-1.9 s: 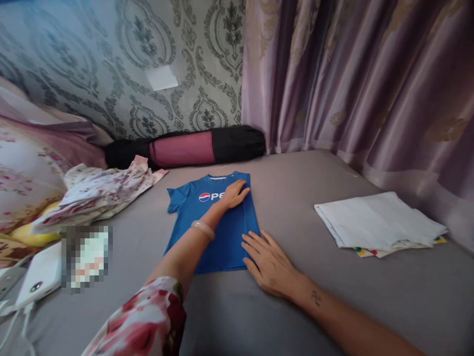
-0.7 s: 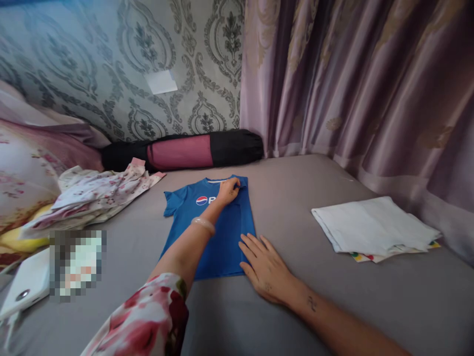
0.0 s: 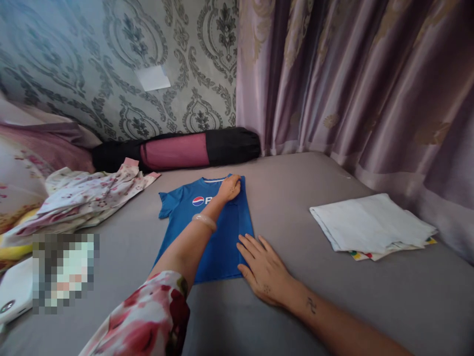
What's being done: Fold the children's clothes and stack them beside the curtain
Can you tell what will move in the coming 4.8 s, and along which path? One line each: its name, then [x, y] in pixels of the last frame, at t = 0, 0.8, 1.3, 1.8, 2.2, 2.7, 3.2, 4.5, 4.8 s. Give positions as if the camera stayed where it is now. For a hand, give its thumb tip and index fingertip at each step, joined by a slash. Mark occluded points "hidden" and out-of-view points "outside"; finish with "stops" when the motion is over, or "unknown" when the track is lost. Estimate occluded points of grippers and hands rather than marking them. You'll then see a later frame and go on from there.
left hand: [239, 183]/[242, 179] [234, 187]/[232, 179] [194, 229]/[191, 215] [193, 230]/[190, 217] [193, 230]/[189, 217] [193, 229]/[188, 217] [190, 229]/[188, 219] [172, 244]/[166, 249] [172, 244]/[166, 250]
right hand: [240, 266]/[235, 245] [243, 262]/[236, 244] [230, 191]/[234, 182] [224, 183]/[230, 176] [225, 182]/[230, 176] [223, 196]/[230, 187] [227, 220]/[231, 204] [168, 200]/[166, 201] [156, 202]/[161, 198]

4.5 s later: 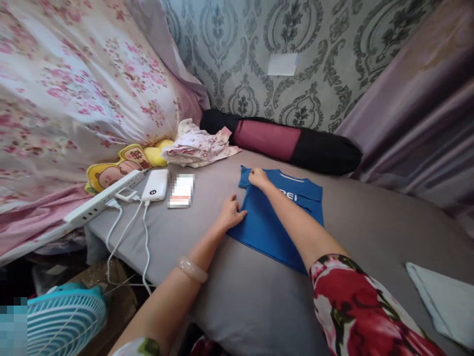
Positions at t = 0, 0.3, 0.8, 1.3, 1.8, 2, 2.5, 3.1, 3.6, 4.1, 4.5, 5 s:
blue Pepsi children's T-shirt: [279, 216] [278, 213] [277, 211] [283, 217] [293, 219] [291, 219] [290, 218] [290, 219] [290, 218] [290, 220] stops
left hand: [245, 213]/[241, 214] [246, 213]/[241, 216] [242, 217]/[241, 217] [251, 215]/[250, 214] [280, 223]/[267, 226] [268, 210]/[265, 215] [271, 209]/[270, 203] [271, 209]/[271, 203] [271, 209]/[271, 203] [273, 214]/[273, 202] [276, 217]/[274, 202] [268, 241]/[268, 231]
right hand: [250, 176]/[246, 176] [238, 173]/[240, 172] [243, 173]/[242, 171] [272, 168]/[275, 168] [287, 179]/[288, 179] [284, 182]/[285, 183] unknown

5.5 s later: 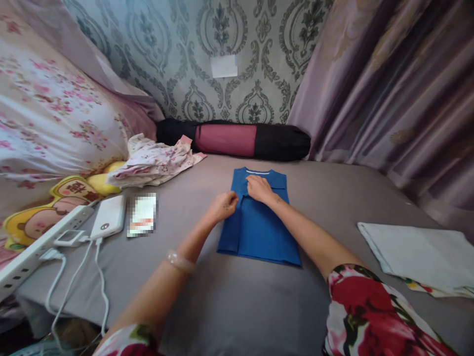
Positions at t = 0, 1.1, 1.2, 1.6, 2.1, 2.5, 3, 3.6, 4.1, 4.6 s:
left hand: [237, 200]/[237, 204] [238, 179]/[241, 174] [238, 179]/[241, 174] [235, 179]/[242, 173] [238, 175]/[238, 172] [243, 172]/[244, 170] [242, 170]/[243, 169] [256, 182]/[248, 175] stops

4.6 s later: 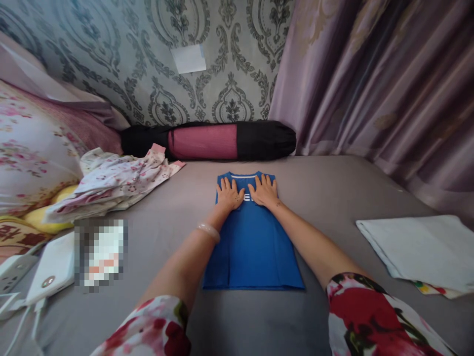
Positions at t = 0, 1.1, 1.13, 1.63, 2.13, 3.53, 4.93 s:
left hand: [243, 189]/[232, 180] [240, 201]/[230, 191] [239, 201]/[230, 191] [240, 249]/[230, 227] [239, 254]/[230, 229] [217, 287]/[223, 286] [208, 268]/[222, 259]

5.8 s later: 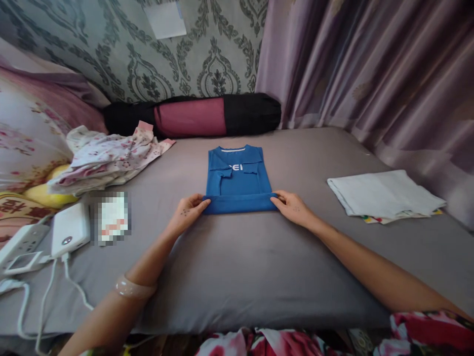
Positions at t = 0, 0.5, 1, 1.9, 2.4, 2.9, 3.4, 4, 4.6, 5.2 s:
blue Pepsi children's T-shirt: [238, 181] [238, 181] [238, 181] [238, 180] [238, 180] [238, 180] [238, 180] [238, 178] [238, 178] [242, 207]
left hand: [213, 200]/[211, 203] [211, 202]/[208, 201] [207, 202]/[208, 200] [235, 207]/[233, 191] [229, 206]/[227, 190] [227, 211]/[224, 192] [228, 214]/[230, 211] [222, 213]/[227, 208] [200, 213]/[220, 199] [196, 248]/[222, 234]
right hand: [272, 198]/[268, 197] [272, 199]/[271, 194] [273, 198]/[269, 192] [242, 223]/[237, 204] [249, 211]/[245, 194] [255, 210]/[250, 195] [248, 218]/[237, 209] [270, 203]/[254, 196] [279, 206]/[256, 194] [298, 237]/[267, 227]

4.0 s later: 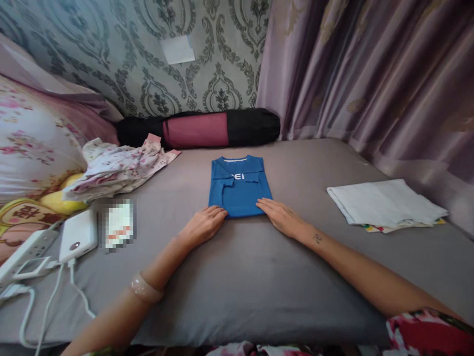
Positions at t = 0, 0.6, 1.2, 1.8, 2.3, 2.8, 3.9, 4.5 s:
blue Pepsi children's T-shirt: [239, 187] [239, 187] [243, 214] [243, 206] [241, 196] [242, 191] stops
left hand: [224, 221]/[229, 216] [202, 220]/[222, 206] [198, 255]/[224, 241] [211, 209]/[212, 207] [212, 187]/[216, 188] [214, 180]/[215, 180] [213, 181]/[213, 182] [221, 179]/[217, 177]
right hand: [271, 211]/[255, 205] [280, 214]/[257, 202] [299, 245]/[268, 235] [276, 204]/[272, 203] [267, 181]/[267, 184] [265, 175]/[265, 176] [266, 175]/[268, 177] [261, 173]/[264, 172]

